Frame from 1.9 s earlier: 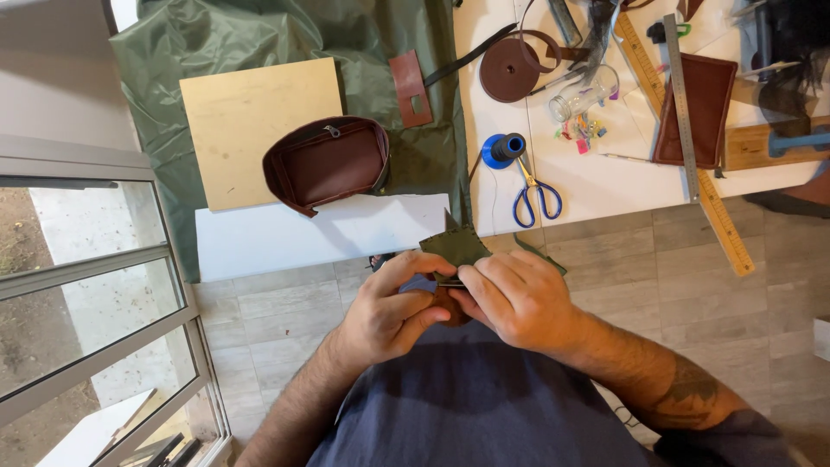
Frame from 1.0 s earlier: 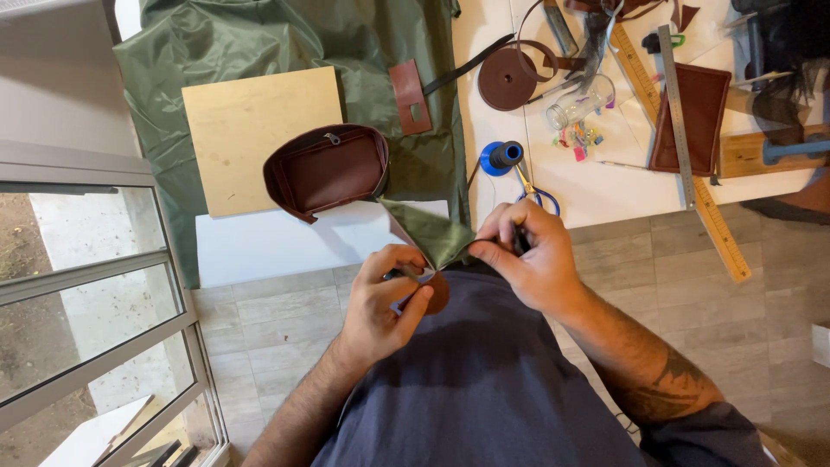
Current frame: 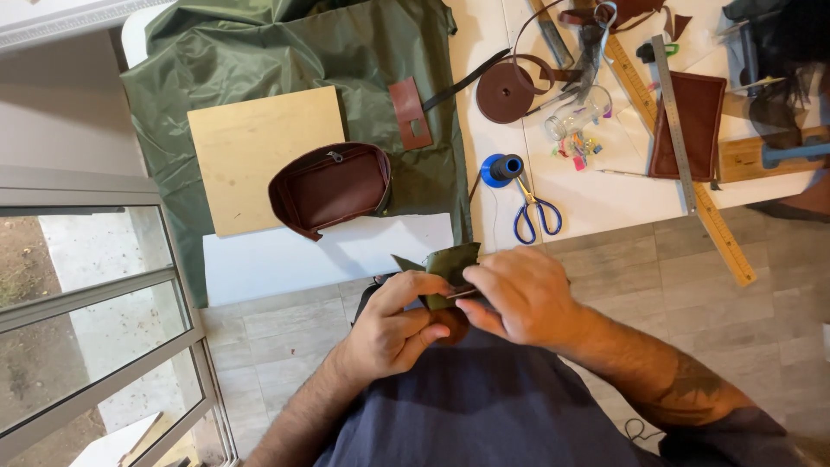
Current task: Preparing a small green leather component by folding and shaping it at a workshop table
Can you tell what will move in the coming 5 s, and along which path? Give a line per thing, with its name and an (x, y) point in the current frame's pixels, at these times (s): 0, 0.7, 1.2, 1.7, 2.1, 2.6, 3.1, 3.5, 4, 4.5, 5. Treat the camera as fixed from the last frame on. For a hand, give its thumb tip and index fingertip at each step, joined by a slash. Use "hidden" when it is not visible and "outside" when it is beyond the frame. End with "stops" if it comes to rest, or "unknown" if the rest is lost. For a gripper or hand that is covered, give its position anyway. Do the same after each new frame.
small black thread snips: (464, 292) (446, 307) (450, 315) (451, 319) (452, 323) (455, 322) (456, 319) (455, 317) stops
left hand: (453, 328)/(427, 334) (447, 329)/(423, 332) (448, 336)/(428, 337) (452, 339)/(429, 340) (460, 339)/(428, 342) (460, 345)/(430, 347) (462, 342)/(431, 343) stops
right hand: (457, 304)/(463, 271) (446, 312)/(450, 289) (449, 318)/(454, 295) (456, 323)/(458, 300) (461, 310)/(468, 311) (466, 315)/(465, 303) (468, 312)/(470, 303) (469, 307)/(467, 300) (466, 309)/(463, 301) (468, 304)/(468, 301) (467, 302)/(467, 297)

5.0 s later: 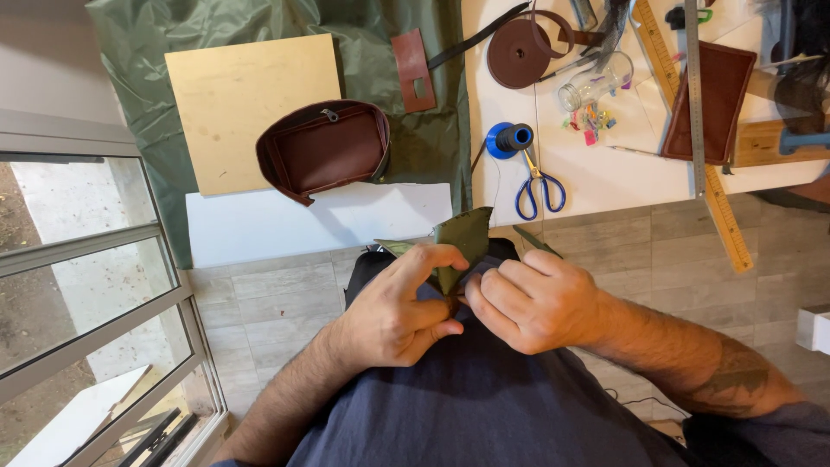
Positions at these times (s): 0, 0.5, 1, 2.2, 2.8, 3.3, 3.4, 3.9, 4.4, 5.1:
brown leather piece with green fabric lining: (460, 248) (457, 245) (454, 246) (454, 263) (467, 254) (458, 260) (442, 252) (438, 248) (442, 249) (457, 245)
small black thread snips: (460, 297) (463, 294) (461, 296) (528, 231) (538, 218) (521, 214) (530, 239) (461, 298) (459, 298) (526, 217)
left hand: (471, 327)/(430, 325) (470, 326)/(427, 324) (464, 336)/(423, 331) (456, 329)/(429, 328) (474, 303)/(447, 306) (469, 319)/(437, 329) (459, 320)/(430, 327) (464, 317)/(437, 319) (467, 318)/(442, 315) (479, 330)/(455, 328)
right hand: (474, 288)/(473, 282) (477, 288)/(476, 278) (469, 289)/(473, 278) (475, 251)/(522, 238) (482, 229)/(529, 229) (475, 225)/(510, 228) (481, 241)/(511, 234) (472, 290)/(471, 281) (468, 300)/(476, 290) (479, 239)/(519, 227)

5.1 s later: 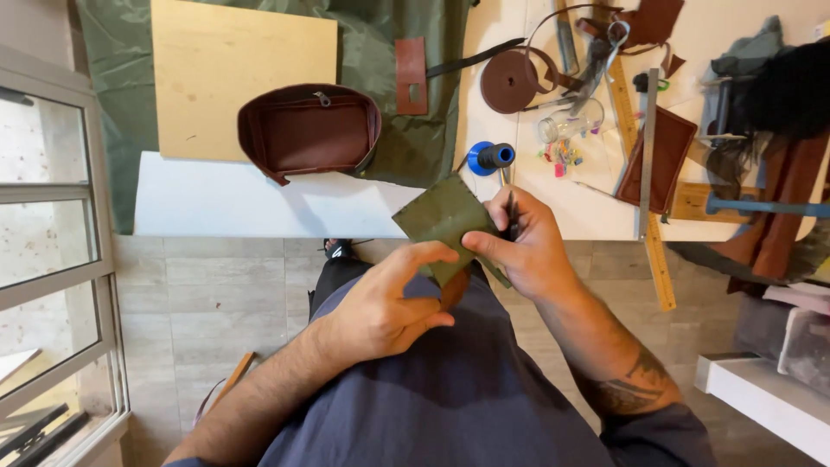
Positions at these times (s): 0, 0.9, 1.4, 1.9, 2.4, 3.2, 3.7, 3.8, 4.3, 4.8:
small black thread snips: (511, 218) (522, 205) (461, 279) (443, 280) (442, 281) hidden hidden hidden (514, 224) (528, 193)
left hand: (460, 314)/(434, 313) (451, 294)/(423, 308) (445, 302)/(415, 307) (449, 301)/(416, 303) (447, 301)/(415, 303) (448, 301)/(416, 307) (449, 305)/(416, 308) (447, 304)/(415, 307) (450, 304)/(415, 312) (446, 295)/(416, 303)
right hand: (464, 232)/(503, 227) (464, 211)/(506, 224) (463, 287)/(464, 252) (457, 273)/(457, 267) (456, 274)/(460, 271) (460, 273)/(464, 276) (459, 275)/(465, 278) (455, 274)/(463, 279) (478, 236)/(496, 217) (474, 208)/(516, 202)

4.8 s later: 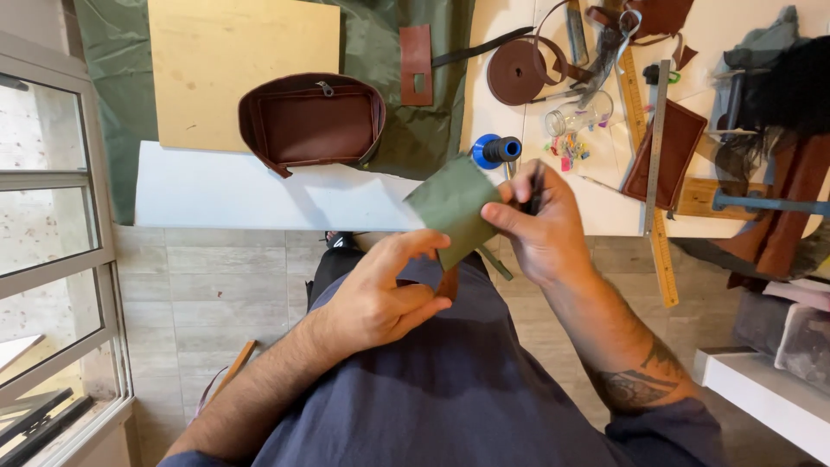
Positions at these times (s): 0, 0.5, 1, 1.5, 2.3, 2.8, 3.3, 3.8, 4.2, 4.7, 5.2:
brown leather piece with green fabric lining: (455, 218) (453, 204) (448, 223) (436, 244) (432, 250) (436, 257) (446, 246) (457, 225) (463, 230) (442, 252) (444, 251)
small black thread snips: (534, 192) (542, 197) (522, 188) (460, 280) (445, 289) (452, 293) (521, 212) (538, 232) (533, 216) (459, 273) (449, 275)
left hand: (450, 297)/(418, 303) (438, 254)/(412, 271) (452, 303)/(410, 311) (452, 312)/(416, 311) (455, 317)/(419, 313) (452, 327)/(415, 324) (447, 321)/(415, 314) (437, 256)/(414, 279) (464, 299)/(445, 302) (446, 291)/(420, 299) (446, 294)/(426, 295)
right hand: (479, 206)/(522, 200) (475, 203)/(525, 211) (467, 198)/(510, 199) (463, 276)/(462, 253) (463, 277)/(463, 273) (468, 283)/(466, 275) (469, 223)/(511, 226) (485, 220)/(528, 238) (479, 211)/(520, 225) (460, 277)/(464, 246) (457, 278)/(457, 257)

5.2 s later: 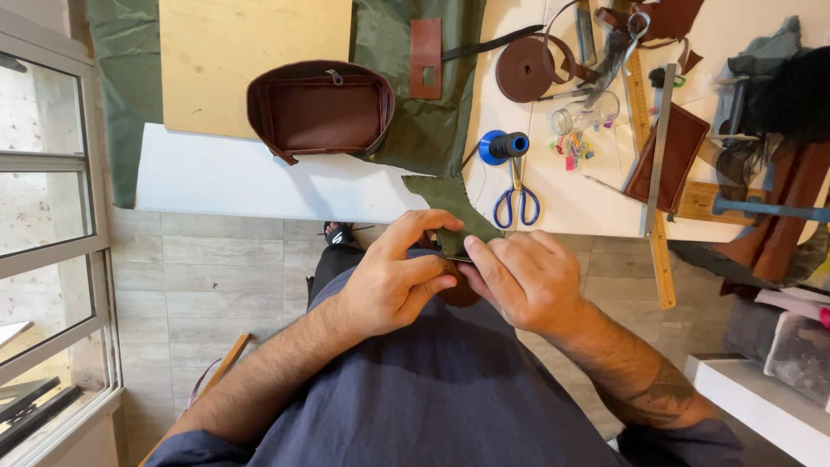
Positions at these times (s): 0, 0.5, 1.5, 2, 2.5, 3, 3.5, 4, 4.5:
brown leather piece with green fabric lining: (456, 233) (460, 241) (480, 250) (466, 262) (436, 248) (434, 246) (430, 204) (422, 193) (418, 199)
small black thread snips: (460, 259) (462, 258) (575, 214) (517, 200) (456, 270) (452, 268) (449, 254) (442, 247) (446, 253)
left hand: (458, 276)/(436, 278) (467, 277)/(459, 275) (464, 263)/(442, 266) (473, 303)/(441, 302) (454, 302)/(434, 289) (447, 295)/(428, 283) (449, 278)/(430, 276) (451, 269)/(417, 269) (443, 283)/(416, 276)
right hand: (468, 262)/(469, 241) (469, 263)/(473, 242) (504, 212)/(555, 226) (468, 205)/(511, 220) (450, 281)/(454, 242) (453, 273)/(453, 242) (451, 262)/(453, 231) (456, 256)/(455, 235) (445, 265)/(450, 237)

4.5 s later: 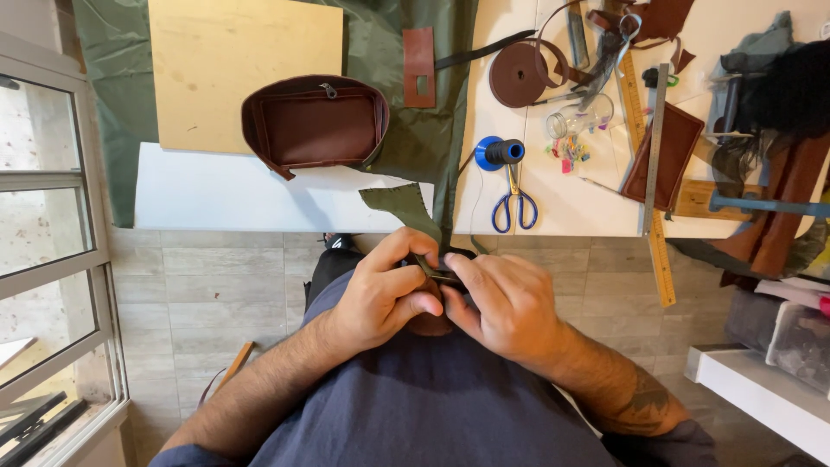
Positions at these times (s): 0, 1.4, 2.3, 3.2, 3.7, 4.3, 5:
brown leather piece with green fabric lining: (415, 223) (465, 279) (453, 263) (457, 273) (474, 266) (473, 285) (504, 231)
small black thread snips: (445, 275) (522, 223) (447, 288) (471, 285) (480, 292) (539, 252) (587, 227)
left hand: (442, 307)/(416, 298) (459, 306)/(416, 316) (454, 319)/(411, 317) (465, 319)/(436, 319) (481, 310)/(461, 321) (461, 327)/(447, 333) (475, 278)/(439, 287)
right hand: (444, 287)/(449, 259) (491, 213)/(501, 216) (462, 291)/(441, 261) (463, 293)/(473, 255) (472, 293)/(484, 266) (518, 248)/(522, 253) (519, 235)/(571, 237)

